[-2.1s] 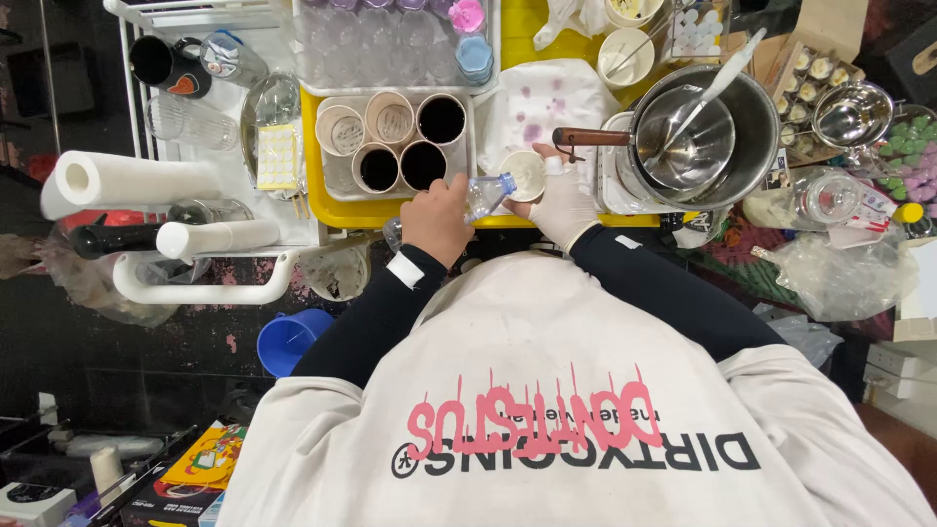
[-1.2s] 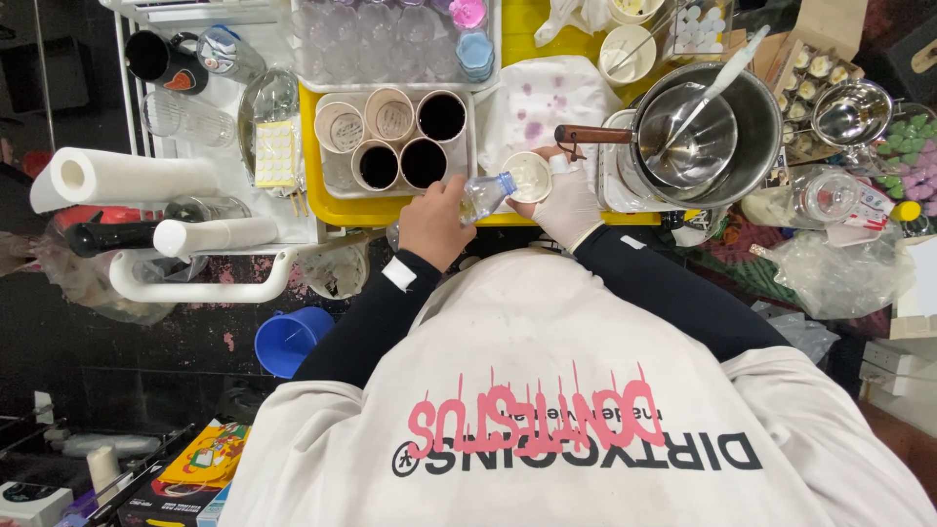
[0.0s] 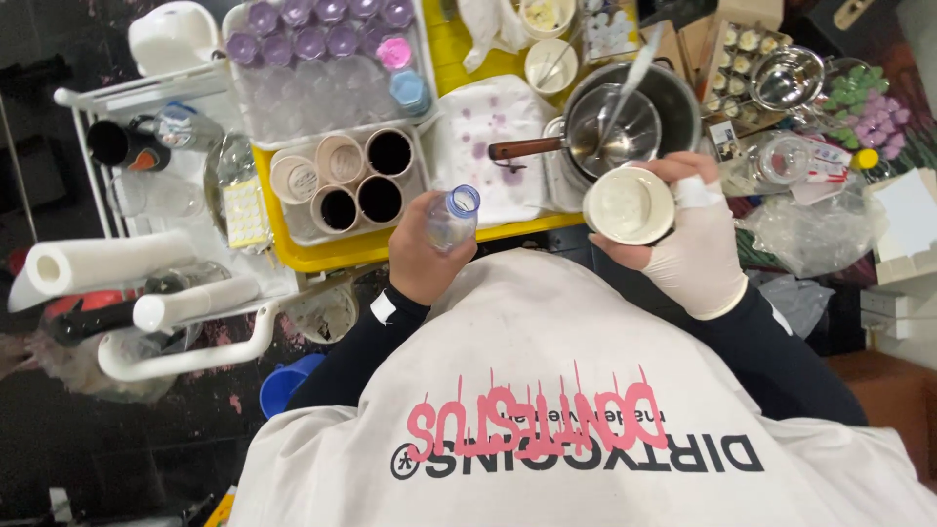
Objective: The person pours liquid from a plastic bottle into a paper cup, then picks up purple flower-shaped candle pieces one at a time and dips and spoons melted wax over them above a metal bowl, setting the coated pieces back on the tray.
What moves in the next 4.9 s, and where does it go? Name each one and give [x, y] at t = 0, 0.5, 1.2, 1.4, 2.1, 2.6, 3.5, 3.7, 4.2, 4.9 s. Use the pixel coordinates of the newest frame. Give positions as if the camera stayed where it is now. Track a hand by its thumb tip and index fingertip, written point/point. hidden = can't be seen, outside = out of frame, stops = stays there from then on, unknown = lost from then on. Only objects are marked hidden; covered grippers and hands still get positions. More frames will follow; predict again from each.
clear plastic bottle: [451, 221] [455, 194] [452, 199] [452, 200] [447, 203] [447, 209] [431, 199] [447, 189] [433, 178] [424, 162]
white paper cup: [628, 206] [721, 178] [710, 159] [710, 160] [702, 147] [677, 145] [719, 140] [651, 180] [578, 205] [571, 207]
left hand: [470, 237]/[440, 192] [484, 198]/[447, 167] [480, 203]/[442, 174] [481, 203]/[443, 175] [476, 207]/[439, 178] [475, 212]/[437, 184] [457, 209]/[420, 166] [459, 195]/[430, 150] [444, 167]/[468, 143] [450, 153]/[492, 145]
right hand: [596, 242]/[639, 174] [683, 201]/[740, 161] [679, 192]/[727, 140] [685, 193]/[726, 138] [694, 192]/[719, 114] [690, 158]/[681, 108] [688, 180]/[728, 106] [611, 222]/[659, 137] [556, 246]/[569, 162] [550, 249]/[563, 171]

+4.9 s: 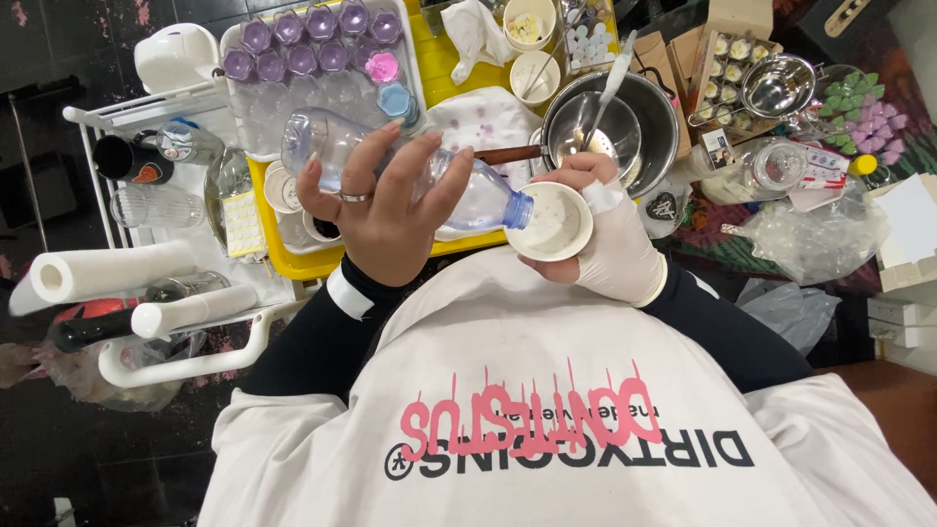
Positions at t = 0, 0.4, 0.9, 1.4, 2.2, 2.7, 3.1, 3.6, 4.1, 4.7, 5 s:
clear plastic bottle: [400, 171] [402, 167] [405, 162] [406, 158] [420, 157] [476, 186] [421, 221] stops
white paper cup: [549, 221] [552, 222] [554, 226] [558, 225] [568, 226] [631, 221] [701, 187] [699, 177] [701, 170] [699, 160] [694, 160]
left hand: [427, 163]/[467, 157] [416, 158]/[473, 156] [416, 157]/[481, 159] [431, 159]/[487, 158] [439, 153]/[492, 143] [477, 183]/[474, 141] [453, 215]/[412, 185] [437, 211]/[396, 187] [436, 209]/[397, 183] [443, 210]/[402, 182] [442, 215]/[403, 183]
right hand: [528, 262]/[541, 185] [528, 266]/[543, 184] [531, 269]/[545, 187] [533, 268]/[548, 186] [541, 268]/[558, 188] [597, 260]/[624, 181] [664, 220]/[703, 160] [669, 206]/[705, 151] [674, 204]/[709, 150] [681, 198]/[707, 141] [677, 196]/[700, 139]

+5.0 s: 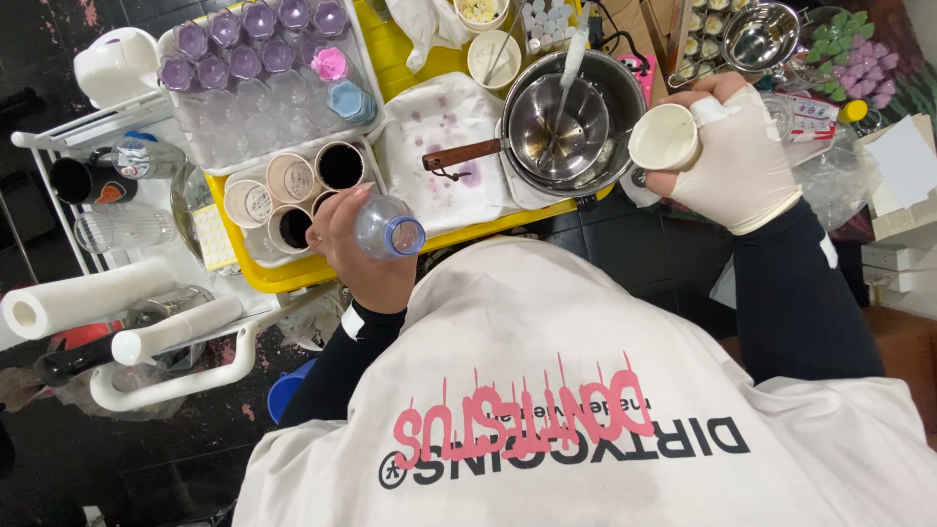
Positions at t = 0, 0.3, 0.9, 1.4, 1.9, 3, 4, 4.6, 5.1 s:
clear plastic bottle: [382, 227] [384, 229] [385, 234] [387, 229] [389, 171] [418, 150] [366, 242] [346, 261] [292, 264]
white paper cup: [666, 138] [661, 138] [631, 129] [672, 109] [548, 212] [572, 224] [635, 144] [586, 147] [587, 191]
left hand: [411, 218]/[363, 191] [410, 219]/[365, 195] [413, 225]/[366, 200] [399, 221]/[375, 197] [420, 165]/[474, 159] [522, 196]/[537, 166] [378, 237]/[338, 209] [363, 252]/[326, 230] [314, 253]/[263, 235]
right hand: [652, 177]/[670, 116] [648, 182]/[661, 109] [645, 136]/[634, 95] [652, 159]/[685, 70] [526, 261]/[540, 173] [553, 274]/[561, 186] [613, 188]/[628, 112] [589, 195]/[567, 119] [560, 238]/[590, 155]

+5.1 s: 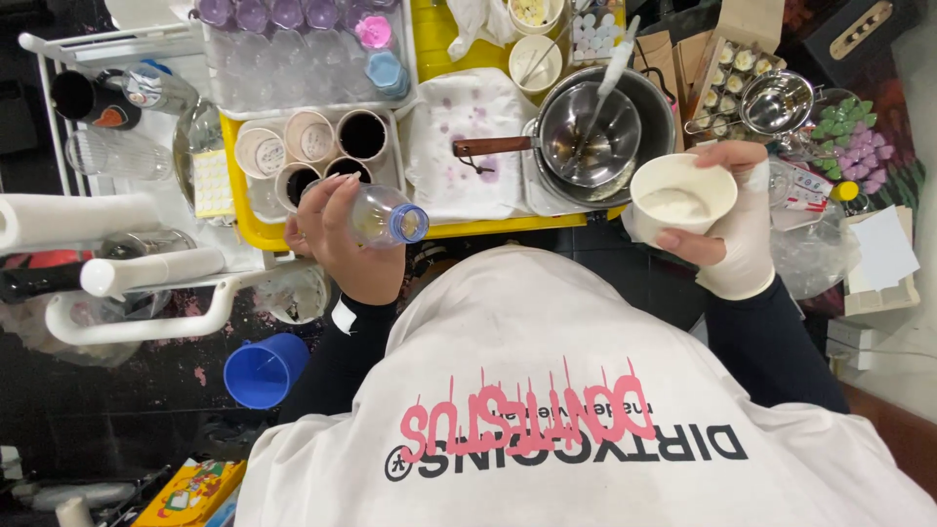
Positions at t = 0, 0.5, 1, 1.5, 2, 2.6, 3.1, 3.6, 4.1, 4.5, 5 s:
clear plastic bottle: [373, 217] [361, 218] [350, 222] [365, 209] [397, 196] [394, 242] [376, 228] [366, 251] [343, 262] [287, 275] [179, 289]
white paper cup: [681, 198] [581, 119] [516, 31] [510, 57] [509, 68] stops
blue bottle cap: hidden hidden hidden hidden [465, 131] [430, 221] [407, 202] [400, 232] [370, 240] [303, 270] [177, 282]
left hand: [396, 210]/[354, 181] [370, 210]/[334, 177] [359, 211]/[322, 178] [365, 201]/[334, 164] [397, 202]/[375, 144] [377, 281]/[400, 209] [358, 249]/[347, 187] [341, 290]/[341, 219] [319, 291]/[288, 228] [266, 299]/[206, 254] [178, 284]/[137, 272]
right hand: [656, 236]/[703, 161] [562, 147]/[623, 110] [508, 62]/[530, 34] [513, 68]/[510, 36] [456, 137]/[416, 80] [419, 240]/[382, 220] [389, 230]/[350, 212] [359, 258]/[366, 216] [313, 248]/[317, 230] [269, 335]/[225, 268] [333, 240]/[317, 211]

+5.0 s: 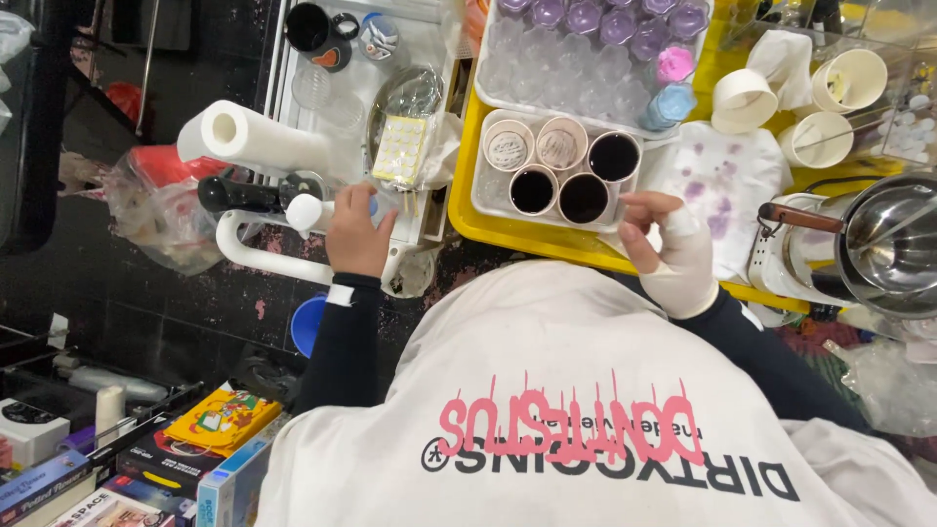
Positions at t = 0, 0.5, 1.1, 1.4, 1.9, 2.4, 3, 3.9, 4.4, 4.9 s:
clear plastic bottle: [369, 214] [369, 216] [378, 201] [404, 215] stops
blue bottle cap: [370, 206] [374, 212] [384, 213] stops
purple flower candle in mold: [512, 3] [512, 3] [512, 3] [512, 3] [518, 10] [523, 6] [736, 187] [774, 167] stops
purple flower candle in mold: [549, 10] [549, 10] [549, 10] [549, 10] [549, 10] [549, 10] [549, 10] [548, 38] [553, 42] [569, 15]
left hand: [398, 213]/[376, 189] [397, 219]/[372, 201] [409, 209]/[382, 179] [459, 144]/[441, 121] [542, 26]/outside [561, 25]/outside [751, 212]/[770, 172] [600, 57]/[595, 25] [592, 58]/[568, 7] [627, 26]/outside
right hand: [620, 232]/[626, 201] [617, 254]/[613, 242] [650, 255]/[645, 246] [685, 269]/[680, 262] [732, 301]/[727, 294] [753, 307]/[748, 301] [766, 313]/[762, 304] [763, 312]/[759, 304] [757, 314]/[753, 308] [767, 312]/[762, 306]

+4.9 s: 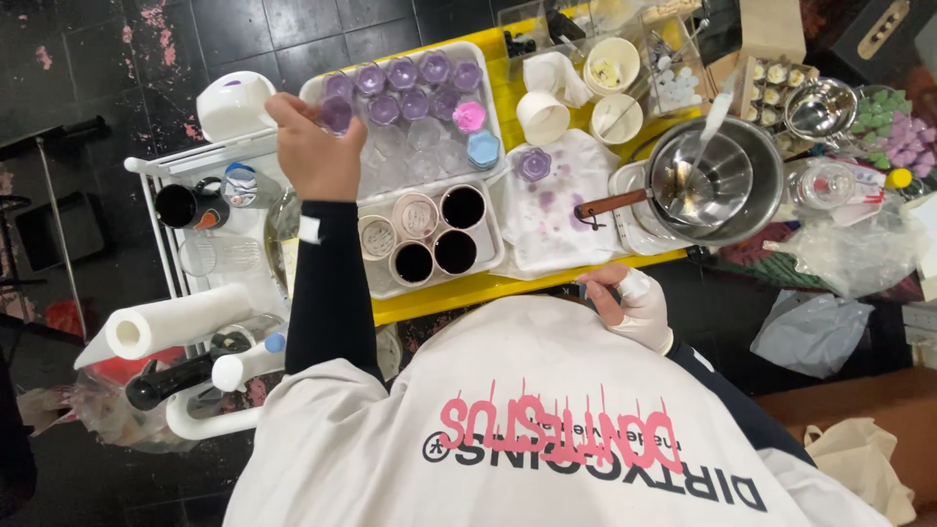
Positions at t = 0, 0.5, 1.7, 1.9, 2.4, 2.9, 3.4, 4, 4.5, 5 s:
purple flower candle in mold: [335, 114] [542, 162] [553, 164] stops
purple flower candle in mold: [338, 86] [338, 86] [324, 106] [330, 102] [335, 106] [525, 211] stops
purple flower candle in mold: [369, 79] [369, 79] [369, 79] [369, 79] [369, 79] [369, 79] [369, 79] [369, 79] [353, 83] [376, 134]
left hand: [355, 119]/[299, 109] [549, 182]/[542, 144] [341, 128]/[306, 87] [345, 118]/[313, 84] [353, 117]/[333, 98] [530, 234]/[530, 193] [519, 232]/[522, 182] [341, 89]/[341, 51] [340, 95]/[357, 74] [394, 153]/[376, 114]
right hand: [591, 287]/[586, 282] [616, 295]/[610, 291] [589, 298]/[585, 294] [580, 296]/[577, 290] [589, 295]/[585, 291] [598, 305]/[597, 303] [603, 305]/[599, 301] [589, 303]/[585, 299] [587, 306]/[584, 302] [594, 300]/[592, 295]

